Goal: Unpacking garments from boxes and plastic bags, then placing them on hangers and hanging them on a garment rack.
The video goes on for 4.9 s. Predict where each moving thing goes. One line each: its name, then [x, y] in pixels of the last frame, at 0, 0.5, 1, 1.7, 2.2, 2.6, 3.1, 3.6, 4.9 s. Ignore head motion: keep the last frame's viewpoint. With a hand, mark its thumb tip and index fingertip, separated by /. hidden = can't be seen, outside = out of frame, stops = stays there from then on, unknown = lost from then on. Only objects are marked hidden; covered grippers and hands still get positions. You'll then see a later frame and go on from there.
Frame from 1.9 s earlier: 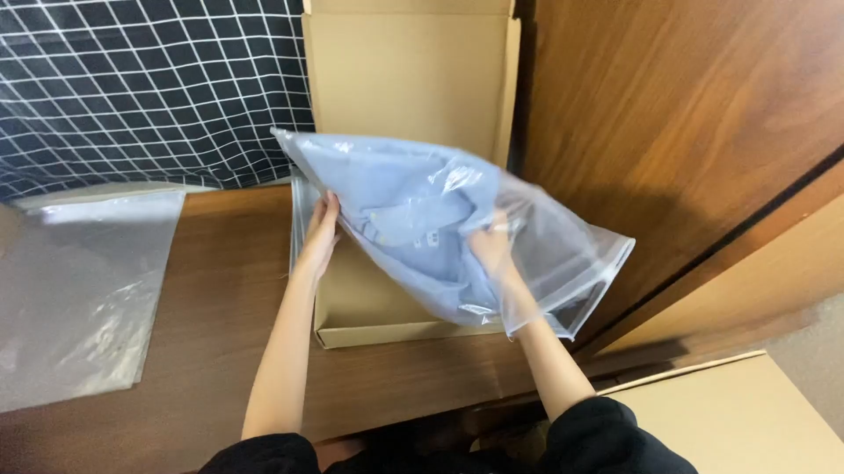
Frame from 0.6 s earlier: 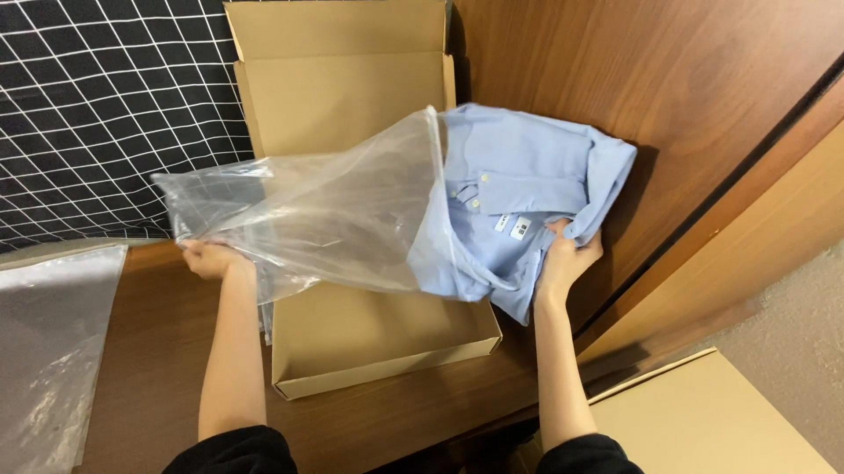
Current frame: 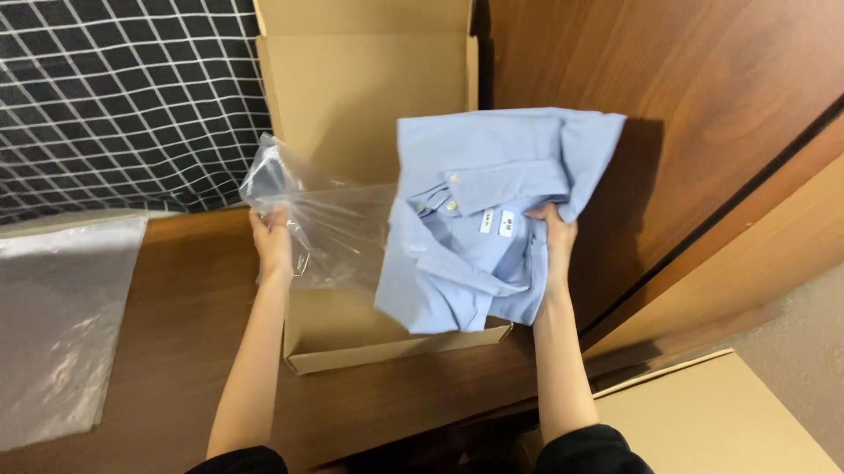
light blue button-down shirt: [488, 217] [347, 316] [223, 466] outside outside outside outside hidden hidden
clear plastic zip bag: [330, 224] [360, 273] [360, 273] [360, 273] [360, 273] [360, 273] [360, 273] hidden hidden
left hand: [283, 209]/[257, 207] [257, 274]/[254, 254] [168, 412]/[149, 390] outside outside outside unknown
right hand: [537, 212]/[546, 202] [352, 284]/[351, 279] [191, 456]/[206, 401] outside/[209, 423] outside outside outside unknown

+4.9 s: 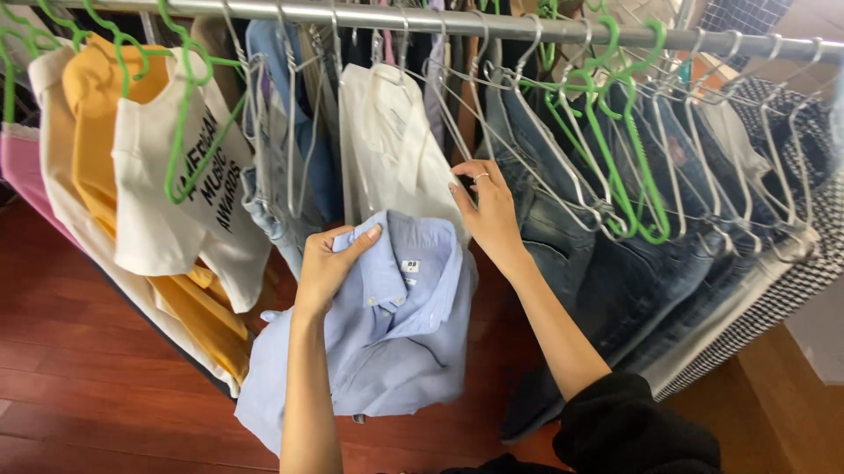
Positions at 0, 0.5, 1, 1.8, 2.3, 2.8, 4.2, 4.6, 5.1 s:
light blue button-down shirt: [376, 329] [336, 305] [328, 307] [406, 363] [476, 432] [519, 445] [549, 439] [542, 436] [561, 435]
silver wire hanger: [442, 118] [442, 118] [356, 125] [508, 241] [550, 345] [606, 388] [624, 382] [571, 373] [576, 399]
left hand: [378, 231]/[367, 250] [327, 213]/[326, 228] [303, 219]/[303, 223] [405, 298]/[390, 296] [471, 357]/[454, 348] [525, 388]/[523, 374] [473, 339]/[466, 333] [474, 348]/[463, 338] [516, 367]/[501, 360]
right hand: [453, 186]/[454, 173] [361, 192]/[364, 163] [367, 151]/[359, 146] [522, 282]/[534, 302] [595, 318]/[584, 344] [638, 335]/[615, 360] [638, 363]/[644, 371] [556, 365]/[563, 367] [542, 378]/[549, 370]

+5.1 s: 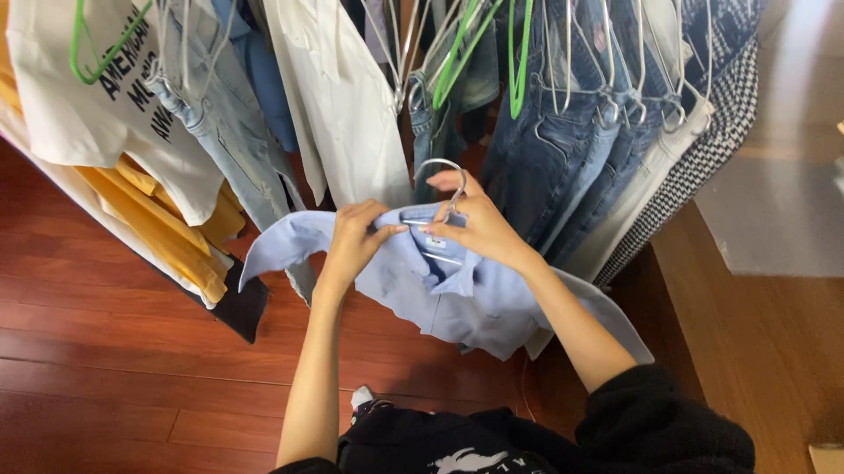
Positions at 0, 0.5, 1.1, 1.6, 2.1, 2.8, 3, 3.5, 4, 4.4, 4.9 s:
light blue button-down shirt: [442, 283] [307, 265] [219, 288] [114, 262] [100, 223] [121, 94] [116, 77] [123, 75] [64, 63] [64, 63] hidden
silver wire hanger: [442, 240] [292, 214] [119, 192] [28, 138] [45, 82] outside outside outside outside outside hidden
left hand: [407, 229]/[394, 223] [254, 198]/[223, 189] [103, 152]/[137, 167] [104, 162]/[113, 192] [89, 115]/[103, 134] [84, 9]/[90, 34] outside/[90, 15] outside outside outside/[86, 5] [301, 96]/[307, 108]
right hand: [425, 233]/[433, 227] [341, 231]/[349, 223] [182, 196]/[196, 183] [80, 185]/[78, 171] [82, 81]/[63, 67] [106, 20]/[117, 16] [127, 7]/[130, 18] [121, 7]/[135, 23] [77, 7]/[114, 3] [160, 20]/[178, 9] [402, 174]/[398, 170]

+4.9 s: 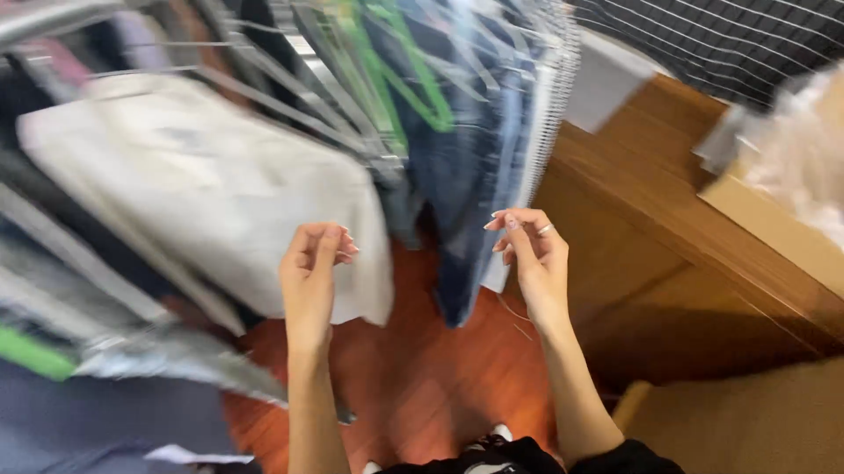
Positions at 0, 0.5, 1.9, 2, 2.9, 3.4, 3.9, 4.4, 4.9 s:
clear plastic zip bag: [798, 145] [798, 145] [798, 145] [838, 156] [803, 142] [803, 164] [772, 181] [748, 201] [741, 190]
left hand: [333, 227]/[343, 234] [634, 160]/[636, 171] [761, 130]/[743, 126] [763, 137]/[744, 128] [702, 94]/[698, 98] [720, 107]/[715, 110] [711, 109]/[705, 113] [686, 117]/[679, 123] [705, 82]/[692, 107]
right hand: [511, 219]/[498, 219] [822, 227]/[804, 223] outside outside outside outside outside outside outside

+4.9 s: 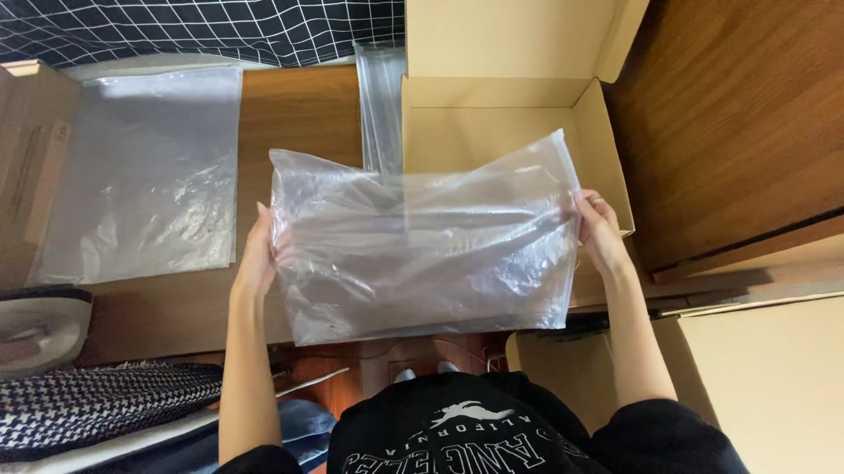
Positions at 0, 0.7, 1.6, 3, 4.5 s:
clear plastic zip bag: [425, 250] [423, 253] [380, 296] [357, 280] [299, 264]
left hand: [262, 195]/[286, 220] [279, 195]/[283, 197] [406, 185]/[404, 181] [307, 169]/[312, 173] [165, 238]/[162, 232]
right hand: [576, 193]/[571, 198] [566, 170]/[563, 176] [420, 186]/[420, 187] [432, 204]/[431, 207] [333, 120]/[328, 116]

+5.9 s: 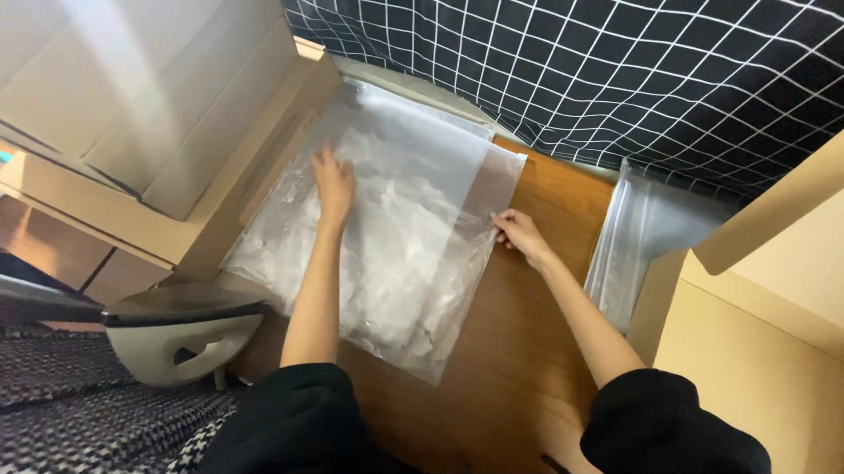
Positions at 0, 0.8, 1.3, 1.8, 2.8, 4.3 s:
clear plastic zip bag: [389, 237] [374, 221] [368, 221] [368, 219] stops
left hand: [346, 160]/[326, 142] [351, 225]/[330, 210] [328, 228]/[313, 216] [316, 246]/[303, 233] [369, 261]/[357, 243] [697, 256]/[694, 247]
right hand: [493, 217]/[494, 223] [468, 205]/[471, 204] [465, 202]/[467, 201] [466, 197]/[477, 191] [505, 271]/[505, 254] outside

